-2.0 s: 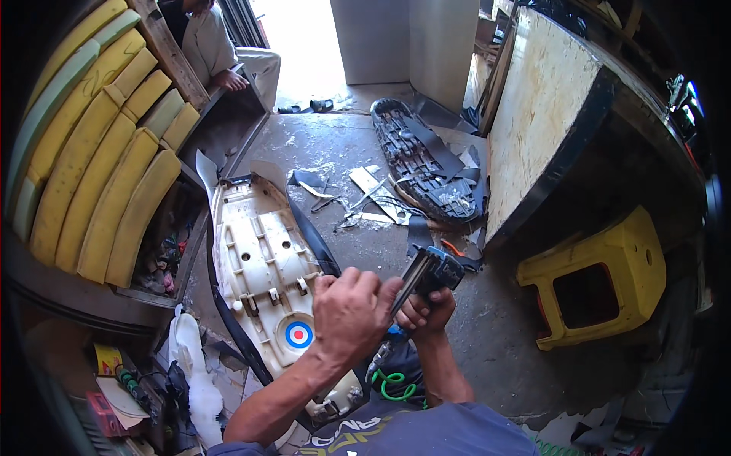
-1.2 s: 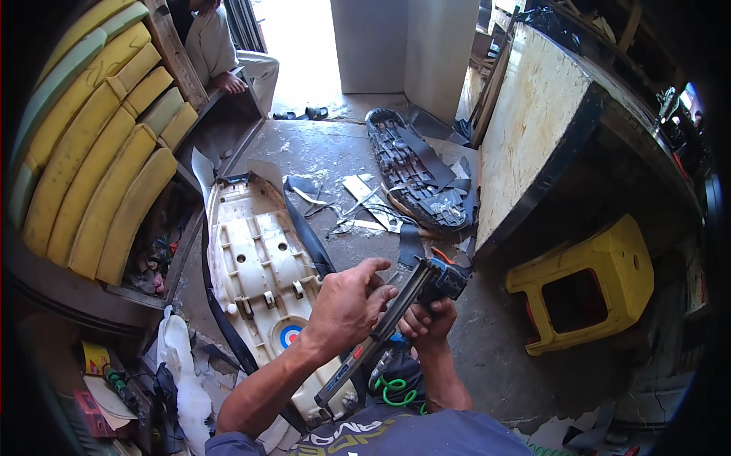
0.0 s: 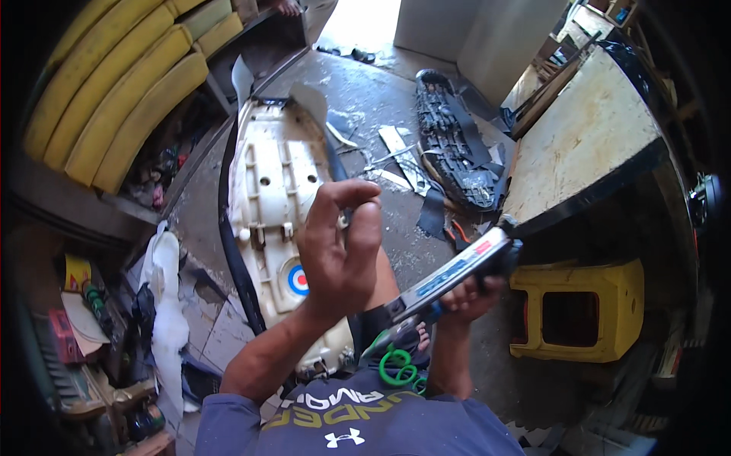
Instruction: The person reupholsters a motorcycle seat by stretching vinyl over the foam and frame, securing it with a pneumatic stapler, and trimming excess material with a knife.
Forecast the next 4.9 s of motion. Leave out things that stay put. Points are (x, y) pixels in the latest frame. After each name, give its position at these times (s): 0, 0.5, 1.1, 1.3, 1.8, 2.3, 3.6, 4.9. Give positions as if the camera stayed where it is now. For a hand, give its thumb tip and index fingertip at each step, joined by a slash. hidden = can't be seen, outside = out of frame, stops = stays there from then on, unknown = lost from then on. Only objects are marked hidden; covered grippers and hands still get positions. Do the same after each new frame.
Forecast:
motorcycle seat with black vinyl cover and cream plastic base: (286, 231) (300, 240) (303, 237) (298, 238) (297, 237) (298, 236) (305, 248) (296, 244)
blue pneumatic stapler with green coiled hose: (471, 271) (417, 286) (413, 282) (440, 286) (453, 292) (449, 287) (447, 282) (400, 295)
left hand: (369, 216)/(373, 201) (353, 312)/(355, 283) (369, 274)/(362, 268) (371, 277)/(359, 269) (373, 281)/(361, 275) (367, 277)/(361, 273) (221, 261)/(237, 241) (279, 289)/(249, 239)
right hand: (491, 281)/(482, 246) (418, 307)/(420, 290) (417, 301)/(420, 285) (438, 307)/(444, 295) (444, 313)/(451, 306) (440, 308)/(447, 303) (441, 304)/(446, 296) (414, 310)/(413, 293)

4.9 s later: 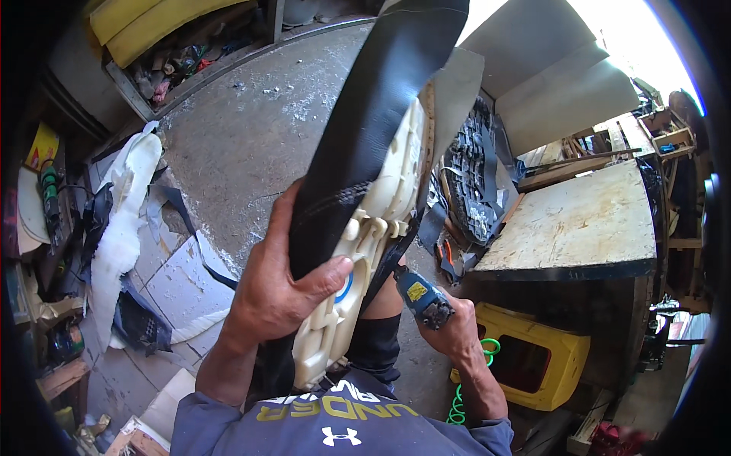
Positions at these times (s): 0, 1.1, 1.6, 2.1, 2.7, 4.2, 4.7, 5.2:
motorcycle seat with black vinyl cover and cream plastic base: (360, 211) (348, 208) (359, 200) (517, 151) (395, 201) (326, 306) (317, 316) (324, 340)
blue pneumatic stapler with green coiled hose: (423, 296) (449, 309) (423, 372) stops
left hand: (349, 260)/(313, 182) (276, 207)/(283, 169) (292, 175)/(312, 169) outside/(456, 9) (396, 79)/(398, 98) (302, 196)/(278, 199) (280, 200)/(269, 214) (305, 220)/(284, 240)
right hand: (418, 313)/(425, 297) (439, 323)/(445, 314) (424, 298)/(440, 283) (503, 197)/(500, 157) (500, 145)/(477, 140) (320, 265)/(341, 235) (312, 286)/(340, 268) (315, 295)/(336, 275)

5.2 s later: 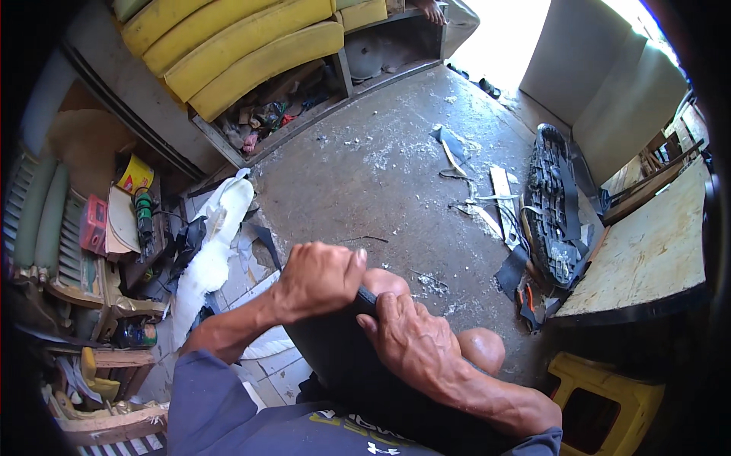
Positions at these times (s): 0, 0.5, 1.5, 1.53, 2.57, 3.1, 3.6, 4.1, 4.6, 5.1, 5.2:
motorcycle seat with black vinyl cover and cream plastic base: (365, 367) (355, 359) (378, 335) (378, 335) (397, 350) (457, 330) (423, 264) (393, 249) stops
blue pneumatic stapler with green coiled hose: (483, 423) (483, 423) (483, 423) (483, 423) (483, 423) (483, 423) (483, 423) (495, 390) (489, 401) (488, 403) (491, 409)
left hand: (362, 256)/(345, 274) (301, 257)/(328, 278) (362, 295)/(380, 299) (362, 295)/(380, 299) (350, 293)/(360, 294) outside (452, 390)/(463, 378) (441, 378)/(448, 367) (441, 385)/(445, 371) stops
right hand: (362, 323)/(388, 309) (371, 339)/(398, 326) (400, 323)/(417, 277) (390, 323)/(409, 273) (487, 397)/(519, 368) (578, 231)/(554, 197) (529, 393)/(518, 359) (486, 395)/(492, 395) (483, 415)/(494, 391) (477, 416)/(493, 396) (475, 421)/(493, 399)

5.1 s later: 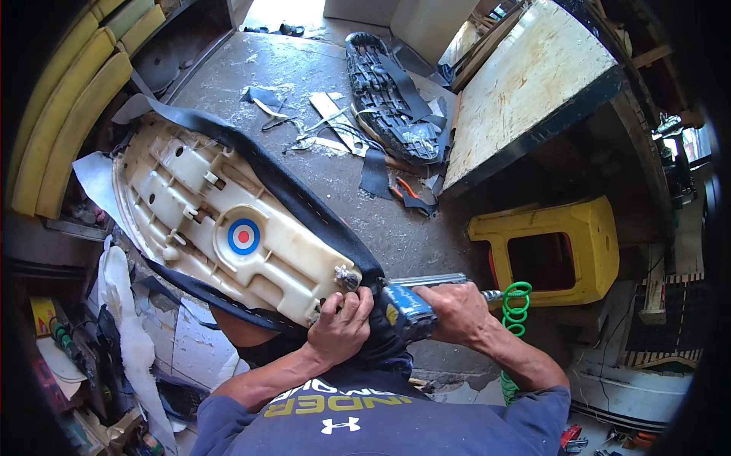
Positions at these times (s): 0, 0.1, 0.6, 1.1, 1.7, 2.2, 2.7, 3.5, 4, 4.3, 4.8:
motorcycle seat with black vinyl cover and cream plastic base: (235, 226) (236, 226) (236, 227) (238, 223) (240, 221) (241, 223) (247, 223) (140, 242) (189, 237) (237, 228) (226, 237)
blue pneumatic stapler with green coiled hose: (411, 308) (418, 312) (409, 315) (418, 318) (399, 314) (400, 329) (440, 312) hidden hidden (427, 311) (427, 311)
left hand: (363, 315)/(355, 302) (363, 313)/(357, 301) (362, 314)/(357, 302) (361, 309)/(357, 295) (360, 309)/(357, 292) (357, 310)/(357, 291) (363, 313)/(359, 298) (148, 321)/(93, 283) (251, 328)/(213, 291) (303, 315)/(290, 282) (285, 326)/(279, 299)
right hand: (416, 323)/(417, 297) (418, 329)/(418, 300) (414, 331)/(416, 306) (416, 332)/(421, 306) (404, 330)/(412, 309) (404, 347)/(407, 319) (432, 327)/(433, 309) (349, 234)/(351, 206) (252, 262)/(241, 212) (288, 272)/(288, 243) (305, 242)/(312, 206)

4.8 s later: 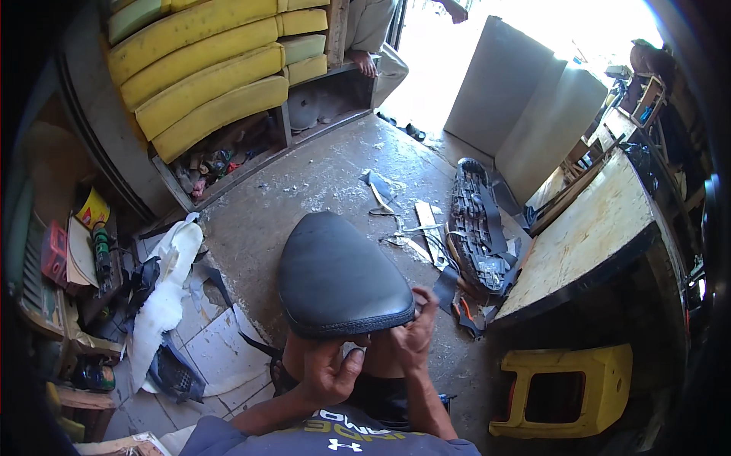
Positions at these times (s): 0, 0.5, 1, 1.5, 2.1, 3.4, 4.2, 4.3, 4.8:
motorcycle seat with black vinyl cover and cream plastic base: (340, 277) (378, 243) (389, 280) (391, 273) (373, 270) (354, 267) stops
blue pneumatic stapler with green coiled hose: (444, 404) (444, 404) (444, 404) (444, 404) (444, 404) (446, 379) (426, 355) (430, 356) (432, 368)
left hand: (357, 356)/(363, 335) (426, 317)/(405, 290) (363, 393)/(392, 384) (400, 430)/(450, 392) (393, 395)/(407, 377) (390, 383)/(395, 379) (399, 385)/(389, 380) (400, 384)/(391, 378) (397, 379)/(394, 375)
right hand: (390, 309)/(406, 287) (384, 321)/(402, 280) (413, 372)/(403, 336) (412, 417)/(404, 389) (472, 347)/(456, 321) (443, 401)/(446, 372) (452, 376)/(444, 355) (450, 376)/(444, 358) (447, 388)/(440, 367)

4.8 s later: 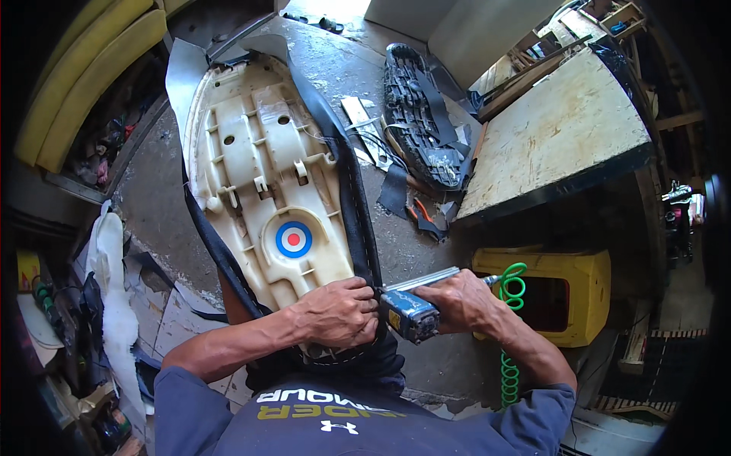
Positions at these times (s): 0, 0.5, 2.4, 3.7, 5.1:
blue pneumatic stapler with green coiled hose: (411, 311) (409, 322) (411, 335) (425, 307) (425, 307)
orange-handled cutting tool: (419, 211) (419, 211) (419, 211) (417, 211) (427, 250)
left hand: (372, 324)/(367, 318) (373, 325)/(363, 318) (372, 312)/(364, 307) (367, 280)/(367, 284) (346, 240)/(353, 254)
right hand: (431, 320)/(416, 297) (430, 326)/(413, 306) (433, 341)/(415, 324) (411, 201)/(412, 203) (421, 279)/(430, 262)

